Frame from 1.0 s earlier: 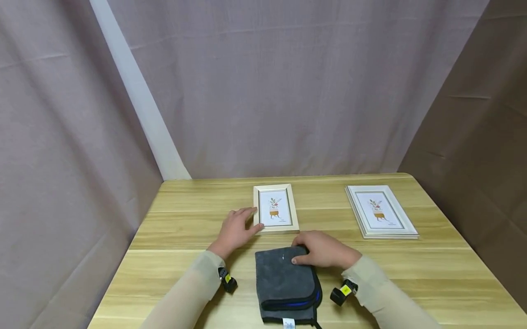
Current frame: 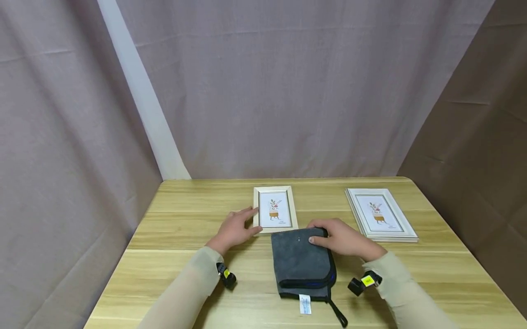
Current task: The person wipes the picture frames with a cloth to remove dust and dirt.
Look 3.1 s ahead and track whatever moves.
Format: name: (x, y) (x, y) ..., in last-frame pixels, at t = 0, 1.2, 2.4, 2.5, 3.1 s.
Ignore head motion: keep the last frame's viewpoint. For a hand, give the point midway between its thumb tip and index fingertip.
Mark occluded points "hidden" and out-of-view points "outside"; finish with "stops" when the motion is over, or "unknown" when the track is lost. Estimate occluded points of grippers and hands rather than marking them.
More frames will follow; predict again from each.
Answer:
dark gray and blue cleaning cloth: (303, 262) (319, 245) (312, 222) (311, 219) (307, 204)
right hand: (315, 236) (304, 232) (298, 211) (298, 209) (296, 196)

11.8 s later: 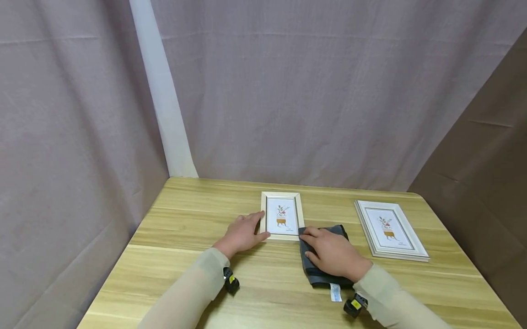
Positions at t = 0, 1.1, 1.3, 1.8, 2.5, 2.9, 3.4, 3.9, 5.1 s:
dark gray and blue cleaning cloth: (326, 255) (323, 248) (322, 244) (319, 233) (317, 221) (317, 221) (316, 223) (315, 234) (315, 239)
right hand: (310, 244) (309, 233) (308, 229) (306, 219) (304, 210) (303, 209) (299, 217) (297, 227) (304, 233)

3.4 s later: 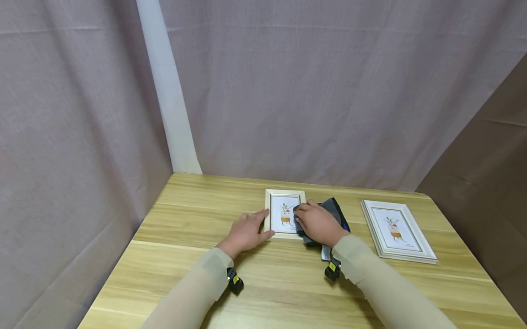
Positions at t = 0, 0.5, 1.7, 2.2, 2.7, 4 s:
dark gray and blue cleaning cloth: (321, 222) (321, 234) (321, 239) (319, 239) (317, 231) (313, 215)
right hand: (304, 216) (302, 226) (309, 232) (307, 230) (303, 222) (300, 207)

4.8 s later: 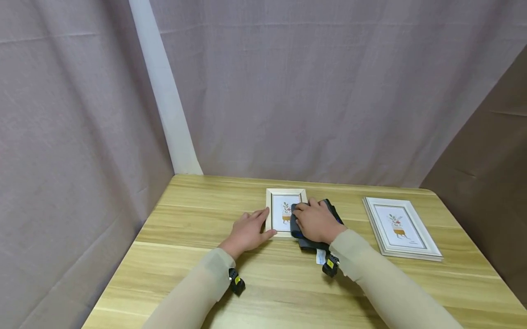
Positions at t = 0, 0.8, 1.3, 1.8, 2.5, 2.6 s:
dark gray and blue cleaning cloth: (316, 224) (317, 238) (315, 233) (312, 224) (308, 213) (307, 212)
right hand: (303, 216) (300, 231) (299, 228) (295, 219) (291, 209) (290, 207)

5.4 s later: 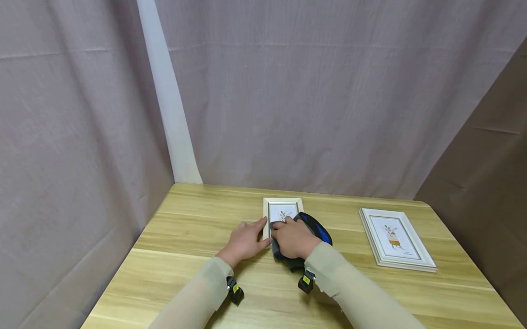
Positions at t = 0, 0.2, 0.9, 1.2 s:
dark gray and blue cleaning cloth: (301, 239) (300, 237) (298, 227) (297, 224)
right hand: (283, 238) (282, 235) (281, 225) (282, 221)

